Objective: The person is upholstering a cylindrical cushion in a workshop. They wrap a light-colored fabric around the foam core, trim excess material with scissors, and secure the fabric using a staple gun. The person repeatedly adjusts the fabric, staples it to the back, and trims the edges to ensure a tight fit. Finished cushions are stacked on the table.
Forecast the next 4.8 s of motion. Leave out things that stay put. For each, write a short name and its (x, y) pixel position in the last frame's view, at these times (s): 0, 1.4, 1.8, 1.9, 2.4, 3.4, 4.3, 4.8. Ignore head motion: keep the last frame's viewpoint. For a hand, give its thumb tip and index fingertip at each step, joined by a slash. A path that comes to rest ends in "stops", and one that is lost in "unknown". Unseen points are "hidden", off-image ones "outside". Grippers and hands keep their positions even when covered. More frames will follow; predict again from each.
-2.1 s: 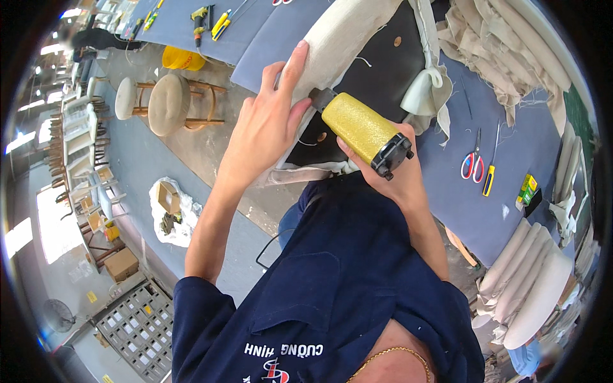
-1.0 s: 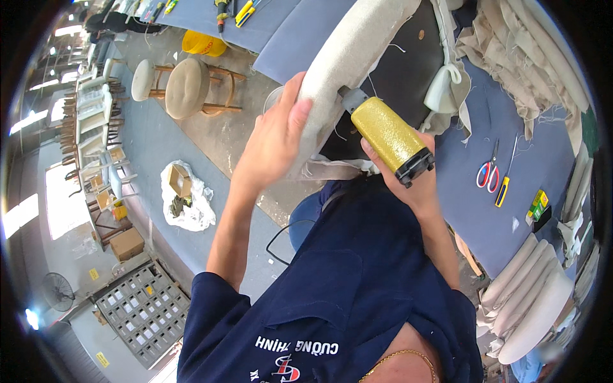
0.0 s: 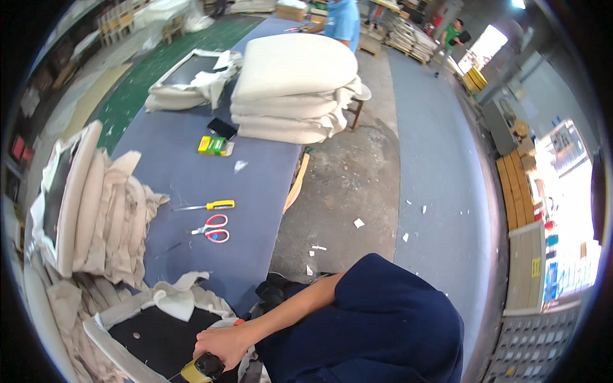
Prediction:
beige fabric seat cushion with black underside: (163, 337) (161, 340) (162, 342) (164, 343) (162, 342) (161, 382) outside outside
yellow pneumatic staple gun: (201, 369) hidden hidden hidden hidden outside outside outside
right hand: (220, 379)/(211, 362) outside outside outside outside outside outside outside

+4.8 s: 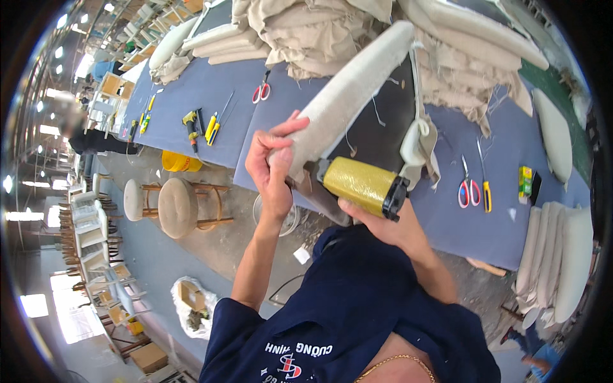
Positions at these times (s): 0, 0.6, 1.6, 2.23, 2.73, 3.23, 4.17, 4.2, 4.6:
beige fabric seat cushion with black underside: (362, 120) (349, 117) (409, 122) (340, 167) (431, 180) (435, 159) (446, 172) stops
yellow pneumatic staple gun: (362, 186) (417, 182) (432, 199) (434, 202) (475, 217) (535, 243) (498, 206) stops
left hand: (288, 143)/(289, 141) (314, 150)/(317, 137) (402, 168)/(375, 110) (415, 133)/(427, 61) (519, 177)/(524, 169) (493, 155)/(516, 127) (483, 166)/(516, 137) (483, 168)/(517, 138) (486, 171)/(521, 140)
right hand: (340, 207)/(343, 186) (393, 202)/(394, 189) (430, 213)/(445, 195) (430, 215)/(442, 195) (436, 225)/(440, 213) (516, 237)/(529, 228) (494, 240)/(526, 209) (493, 239)/(524, 211) (488, 239)/(522, 211)

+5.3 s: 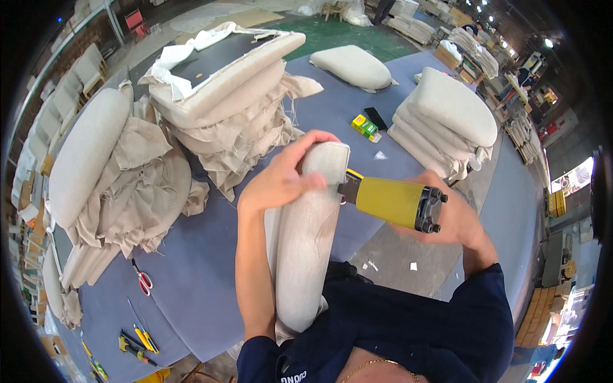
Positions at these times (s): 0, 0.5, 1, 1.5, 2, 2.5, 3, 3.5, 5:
beige fabric seat cushion with black underside: (306, 235) (314, 229) (247, 275) (232, 321) (266, 273) (229, 248) (223, 292) (235, 349) (239, 250)
yellow pneumatic staple gun: (395, 203) (399, 198) (382, 216) (329, 225) (334, 226) stops
left hand: (336, 181)/(335, 144) (323, 119)/(341, 145) (246, 219)/(239, 197) (266, 339)/(241, 338) (291, 356)/(258, 364) (204, 318)/(190, 320) (221, 297)/(162, 295) (227, 329)/(159, 308) (237, 198)/(214, 138)
right hand: (403, 235)/(398, 184) (406, 227)/(407, 184) (388, 230)/(383, 199) (341, 221)/(337, 211) (264, 167)/(250, 176) (284, 118)/(270, 108) (251, 287)/(216, 238) (198, 340)/(160, 314) (223, 223)/(233, 132)

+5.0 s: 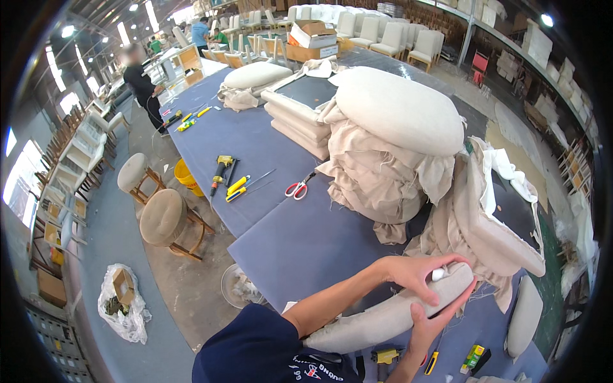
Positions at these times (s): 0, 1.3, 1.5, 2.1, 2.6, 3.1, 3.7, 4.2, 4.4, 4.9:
beige fabric seat cushion with black underside: (388, 314) (376, 322) (378, 329) (381, 326) (376, 326) (375, 321) (334, 275) (355, 295) (367, 300) (352, 292)
yellow pneumatic staple gun: (385, 358) (396, 362) (413, 368) (454, 358) (436, 349) (440, 373) (380, 342) (381, 353) stops
left hand: (434, 306)/(468, 266) (419, 318)/(464, 269) (423, 324)/(465, 273) (422, 325)/(465, 284) (418, 326)/(462, 286) (399, 323)/(451, 278) (328, 282)/(325, 227) (341, 316)/(352, 263) (341, 320)/(363, 270) (345, 303)/(350, 264)
right hand: (417, 305)/(474, 278) (388, 365)/(402, 354) (414, 367)/(425, 355) (432, 372)/(450, 358) (428, 367)/(447, 352) (415, 378)/(441, 363) (382, 347)/(391, 341) (421, 351)/(431, 348) (430, 351)/(438, 349) (454, 350)/(451, 348)

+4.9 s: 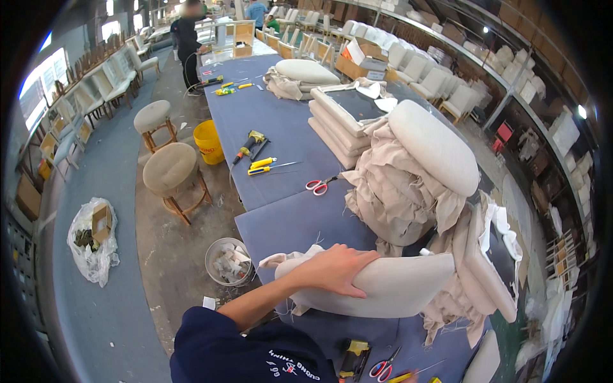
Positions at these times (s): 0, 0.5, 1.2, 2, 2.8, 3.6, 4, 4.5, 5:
beige fabric seat cushion with black underside: (374, 285) (375, 302) (402, 310) (371, 312) (354, 290) (339, 310) (345, 301) (329, 271) (298, 265)
yellow and blue screwdriver: (407, 376) (528, 303) (537, 310) (487, 337) (388, 377) hidden hidden hidden (385, 379)
left hand: (365, 294)/(378, 260) (396, 327)/(411, 295) (398, 332)/(414, 308) (400, 341)/(417, 318) (296, 270)/(296, 266) (255, 260)/(271, 259) (284, 267)/(296, 265) (245, 256)/(258, 257) (289, 281)/(292, 259)
right hand: (418, 376)/(415, 374) (529, 300)/(533, 294) (532, 301)/(540, 292) (501, 338)/(505, 332) (380, 356)/(392, 354) (414, 346)/(427, 330) (414, 337)/(406, 331) (398, 290)/(395, 292) (326, 308)/(342, 302)

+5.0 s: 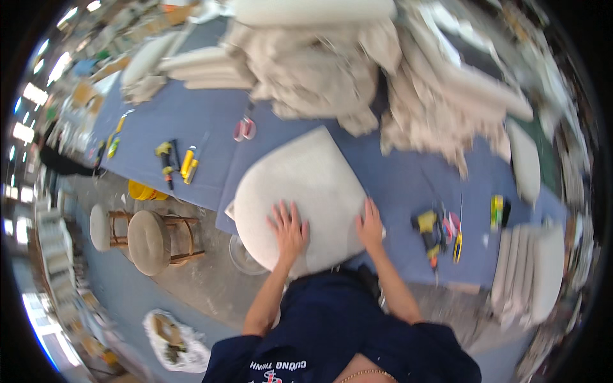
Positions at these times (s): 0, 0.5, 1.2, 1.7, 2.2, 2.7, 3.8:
beige fabric seat cushion with black underside: (302, 203) (305, 200) (308, 195) (301, 196) (304, 197) (308, 197) (319, 207)
left hand: (306, 223)/(291, 204) (325, 216)/(329, 190) (324, 220)/(331, 194) (330, 218)/(337, 192) (331, 217)/(338, 191) (325, 216)/(333, 191) (320, 203)/(329, 182)
right hand: (359, 217)/(368, 200) (355, 201)/(363, 196) (336, 160)/(340, 157) (338, 140)/(337, 138) (338, 134)/(335, 133) (354, 194)/(362, 184) (406, 239)/(406, 236)

